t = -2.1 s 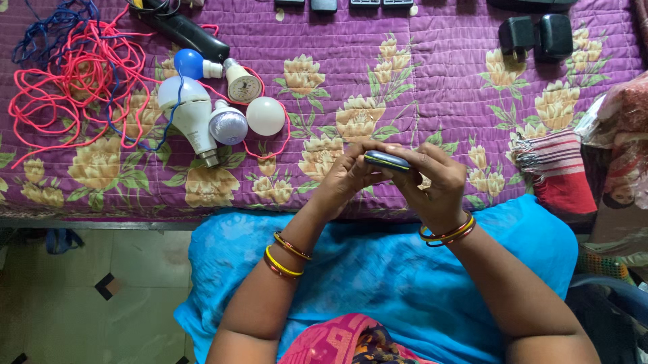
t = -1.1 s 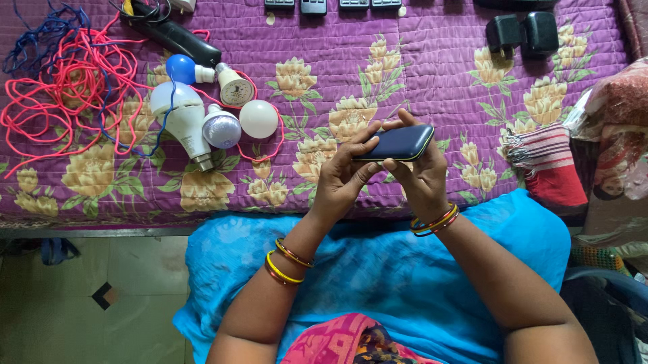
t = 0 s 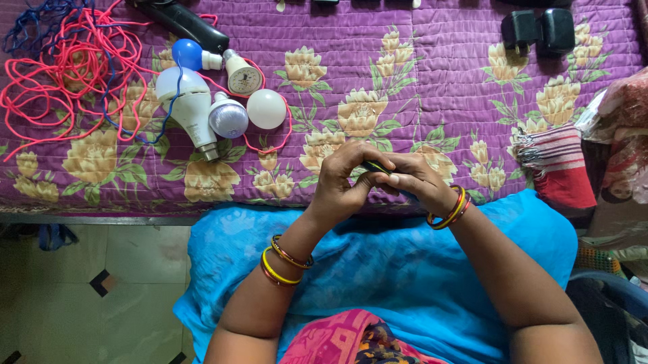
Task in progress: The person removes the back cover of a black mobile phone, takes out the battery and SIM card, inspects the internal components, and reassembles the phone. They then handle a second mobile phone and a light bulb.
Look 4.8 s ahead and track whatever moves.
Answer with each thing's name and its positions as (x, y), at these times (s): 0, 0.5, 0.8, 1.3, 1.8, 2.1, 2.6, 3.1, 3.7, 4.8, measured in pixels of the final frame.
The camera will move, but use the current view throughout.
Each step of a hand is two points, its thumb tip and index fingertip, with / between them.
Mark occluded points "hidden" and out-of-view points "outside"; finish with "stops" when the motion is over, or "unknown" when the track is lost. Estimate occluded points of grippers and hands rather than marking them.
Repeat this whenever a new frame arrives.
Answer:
black keypad phone with yellow-green trim: (381, 172) (381, 175) (387, 177) (392, 164) (402, 152) (409, 151) (409, 143) (410, 134) (410, 137) (390, 171)
left hand: (386, 176)/(386, 165) (385, 182)/(383, 166) (386, 177)/(382, 162) (370, 169)/(363, 149) (363, 156)/(356, 141) (367, 156)/(367, 144) (375, 153)/(394, 156) (393, 175)/(385, 138) (396, 178)/(385, 141) (395, 183)/(390, 159)
right hand: (390, 178)/(372, 168) (387, 184)/(374, 175) (388, 181)/(372, 175) (392, 179)/(381, 149) (412, 160)/(410, 142) (406, 170)/(409, 133) (410, 141)/(413, 118) (414, 146)/(416, 97) (411, 147)/(411, 98) (378, 170)/(387, 150)

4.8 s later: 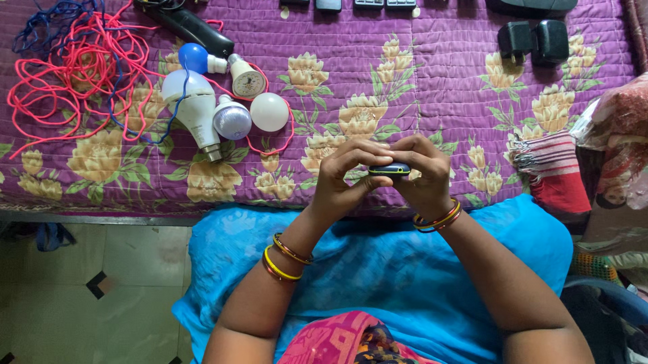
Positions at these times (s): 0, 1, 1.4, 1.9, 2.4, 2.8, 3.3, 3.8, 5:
black keypad phone with yellow-green trim: (390, 169) (336, 139) (276, 75) outside outside outside stops
small white LED bulb body: (226, 103) (226, 103) (226, 103) (226, 103) (226, 103) (226, 103) (229, 109) (321, 120) (340, 147)
translucent purple bulb dome: (233, 122) (233, 122) (233, 122) (233, 122) (233, 122) (233, 122) (238, 126) (328, 139) (366, 148)
round frosted white bulb: (269, 112) (269, 112) (269, 112) (269, 112) (269, 112) (259, 118) (276, 118) (253, 125) (277, 116)
left hand: (393, 184)/(389, 161) (168, 139)/(140, 126) (104, 157)/(75, 148) (147, 131)/(127, 123) (135, 119)/(121, 108) (212, 134)/(176, 108) (246, 152)/(213, 115) (321, 157)/(297, 122) (331, 147)/(336, 131)
right hand: (377, 172)/(385, 153) (342, 170)/(340, 136) (284, 110)/(287, 82) (238, 28)/(238, 6) (242, 16)/outside (253, 131)/(244, 96) (262, 143)/(267, 95) (308, 159)/(321, 116) (364, 159)/(361, 129)

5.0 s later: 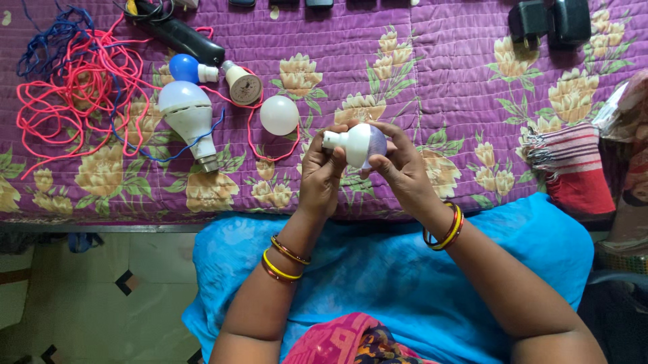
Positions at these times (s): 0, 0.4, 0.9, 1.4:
small white LED bulb body: (350, 144) (329, 133) (335, 138) (353, 144)
translucent purple bulb dome: (377, 146) (381, 143) (385, 127) (386, 129)
left hand: (338, 147)/(344, 128) (303, 129)/(324, 123) (313, 137)/(337, 127) (326, 135)/(345, 128)
right hand: (374, 159)/(370, 126) (373, 161)/(383, 143) (383, 148)/(401, 138) (389, 147)/(395, 140)

